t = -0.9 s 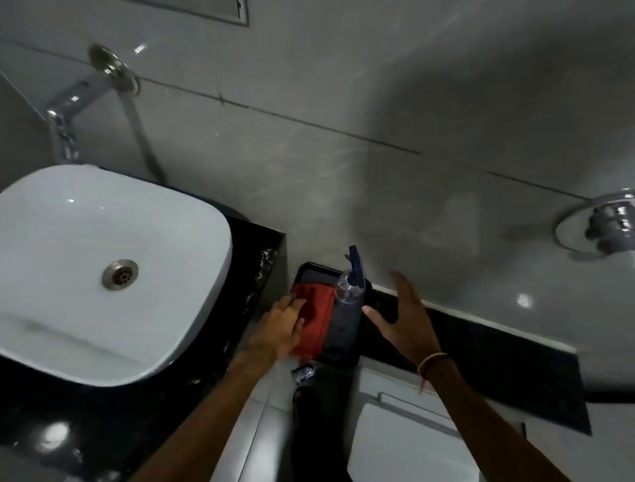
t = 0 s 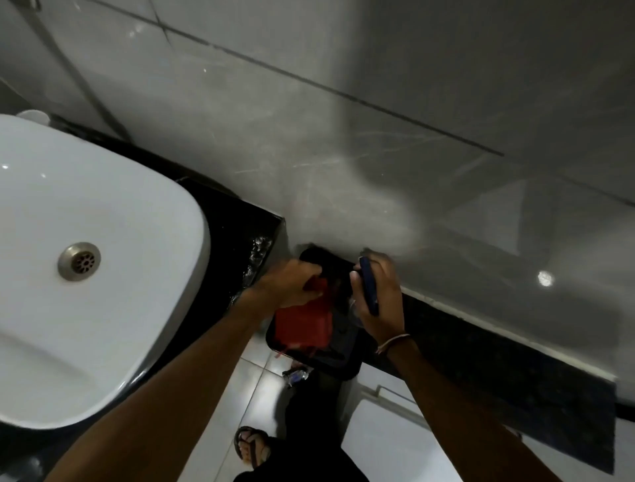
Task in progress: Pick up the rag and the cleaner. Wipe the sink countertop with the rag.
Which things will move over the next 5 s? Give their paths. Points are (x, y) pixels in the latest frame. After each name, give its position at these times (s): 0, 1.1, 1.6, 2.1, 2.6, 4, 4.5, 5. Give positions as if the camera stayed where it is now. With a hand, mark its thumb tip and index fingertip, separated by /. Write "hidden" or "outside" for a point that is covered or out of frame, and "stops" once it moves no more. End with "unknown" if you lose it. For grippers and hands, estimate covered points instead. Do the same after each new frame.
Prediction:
red cloth rag: (305, 318) (239, 306) (253, 293) (272, 310) (262, 340) (242, 231) (156, 409) outside
clear spray bottle with blue trigger: (365, 290) (347, 387) (363, 306) (379, 290) (378, 284) stops
left hand: (321, 291)/(315, 281) (216, 244)/(242, 248) (242, 240)/(246, 243) (303, 280)/(272, 274) (294, 275)/(267, 265) outside (1, 338)/outside outside
right hand: (353, 272)/(357, 267) (321, 348)/(340, 381) (364, 295)/(379, 303) (365, 302)/(391, 282) (324, 302)/(259, 300) (222, 252)/(228, 213) (127, 435)/(130, 385) outside/(42, 465)

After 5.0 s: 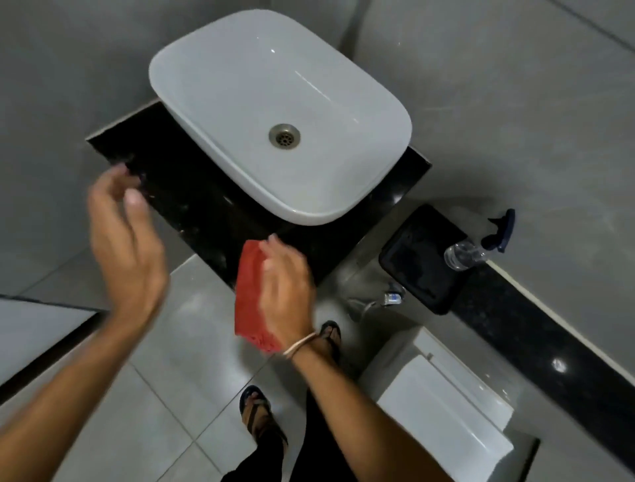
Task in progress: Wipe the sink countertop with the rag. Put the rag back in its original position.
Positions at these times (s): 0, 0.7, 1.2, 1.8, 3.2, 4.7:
red cloth rag: (258, 295) (245, 263) (211, 225) (123, 137) (159, 206) (345, 260)
left hand: (129, 193)/(130, 175) (268, 278)/(264, 246) (228, 208)/(180, 210) (150, 134)/(135, 105) (176, 204)/(143, 186) (346, 242)/(344, 240)
right hand: (271, 258)/(265, 239) (262, 170)/(262, 164) (252, 195)/(257, 161) (227, 170)/(239, 142) (213, 195)/(233, 155) (371, 209)/(338, 225)

